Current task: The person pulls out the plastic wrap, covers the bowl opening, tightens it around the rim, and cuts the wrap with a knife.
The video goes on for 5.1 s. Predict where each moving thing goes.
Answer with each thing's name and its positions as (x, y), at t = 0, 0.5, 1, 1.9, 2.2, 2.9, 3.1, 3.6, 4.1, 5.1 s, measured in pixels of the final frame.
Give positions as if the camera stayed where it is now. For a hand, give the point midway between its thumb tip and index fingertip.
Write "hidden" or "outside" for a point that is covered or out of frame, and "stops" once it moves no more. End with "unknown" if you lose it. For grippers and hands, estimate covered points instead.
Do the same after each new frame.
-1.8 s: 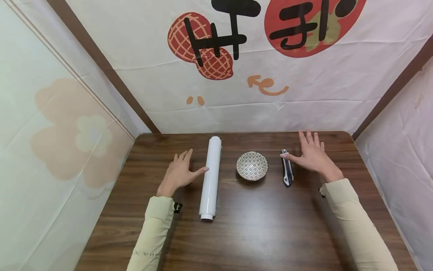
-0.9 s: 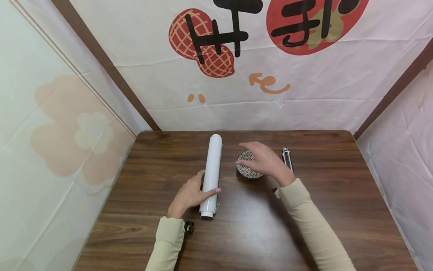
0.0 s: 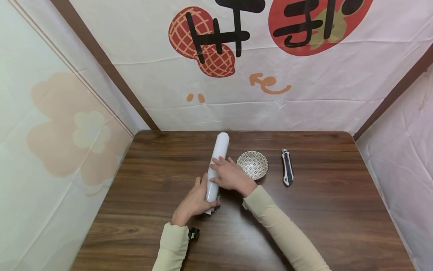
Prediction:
white roll of plastic wrap: (216, 170) (227, 162) (221, 163) (236, 151) (243, 149) (245, 145) (245, 146) (247, 147) (247, 147) (249, 143)
left hand: (204, 186) (204, 177) (190, 186) (194, 159) (199, 150) (210, 147) (208, 146) (208, 141) (209, 135) (212, 128)
right hand: (201, 172) (226, 148) (240, 132) (263, 138) (269, 142) (262, 139) (261, 140) (264, 136) (264, 133) (268, 127)

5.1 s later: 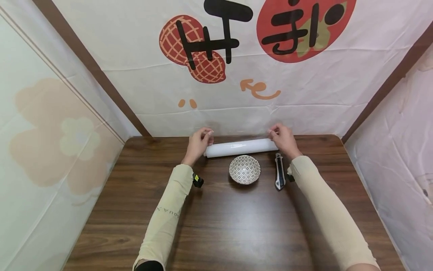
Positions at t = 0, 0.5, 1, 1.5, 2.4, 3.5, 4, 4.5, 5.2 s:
white roll of plastic wrap: (242, 148) (242, 147) (243, 147) (243, 147) (242, 141) (242, 146) (242, 144) (242, 141) (242, 139)
left hand: (204, 133) (203, 123) (203, 115) (202, 106) (197, 89) (196, 96) (194, 91) (197, 119) (200, 154)
right hand: (260, 131) (262, 126) (264, 119) (265, 112) (269, 94) (272, 94) (269, 93) (273, 121) (274, 152)

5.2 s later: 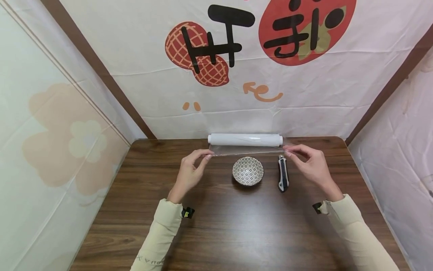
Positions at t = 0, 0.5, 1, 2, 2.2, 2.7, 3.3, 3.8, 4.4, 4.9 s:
white roll of plastic wrap: (245, 140) (245, 140) (245, 142) (245, 148) stops
left hand: (203, 155) (204, 163) (202, 167) (204, 192) (206, 199) (209, 195) (213, 174) (220, 165) (223, 168) (210, 166)
right hand: (277, 153) (277, 163) (277, 173) (282, 195) (279, 201) (275, 203) (262, 171) (254, 164) (251, 165) (256, 164)

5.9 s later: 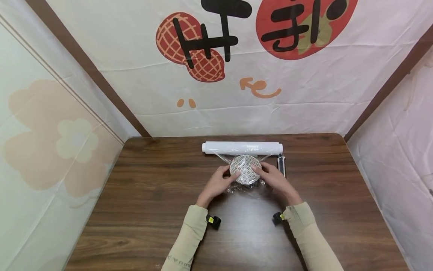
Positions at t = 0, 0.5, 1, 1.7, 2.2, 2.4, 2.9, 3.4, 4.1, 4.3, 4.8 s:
left hand: (228, 169) (222, 180) (223, 184) (220, 180) (215, 180) (216, 176) (218, 167) (212, 167) (222, 162) stops
right hand: (246, 165) (248, 186) (256, 179) (253, 174) (261, 175) (256, 174) (249, 167) (257, 165) (248, 162) stops

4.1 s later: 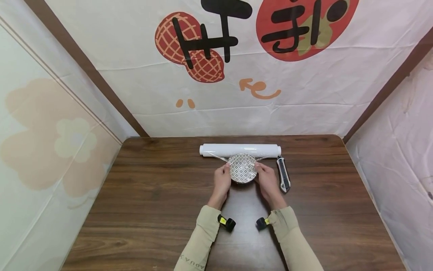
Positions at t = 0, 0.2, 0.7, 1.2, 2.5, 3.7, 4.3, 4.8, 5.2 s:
white roll of plastic wrap: (240, 151) (240, 151) (240, 151) (240, 151) (240, 151) (233, 148) (233, 158) (240, 178) (242, 177)
small patterned bowl: (242, 168) (242, 168) (242, 168) (241, 168) (239, 167) (227, 167) (222, 173) (220, 180) (219, 181)
left hand: (221, 163) (221, 163) (221, 163) (219, 168) (217, 167) (207, 167) (202, 167) (201, 172) (201, 176)
right hand: (247, 163) (246, 162) (246, 162) (247, 165) (248, 151) (234, 146) (238, 164) (238, 177) (229, 168)

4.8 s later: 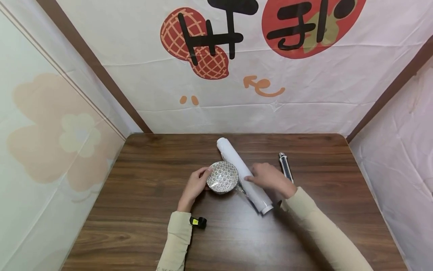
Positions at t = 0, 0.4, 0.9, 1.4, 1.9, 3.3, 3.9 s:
white roll of plastic wrap: (243, 175) (244, 175) (254, 178) (264, 180) stops
left hand: (204, 169) (203, 172) (202, 173) (200, 174) (203, 153) (238, 148) (241, 146)
right hand: (240, 174) (231, 165) (243, 170) (254, 171) (251, 168) (268, 157) (277, 173)

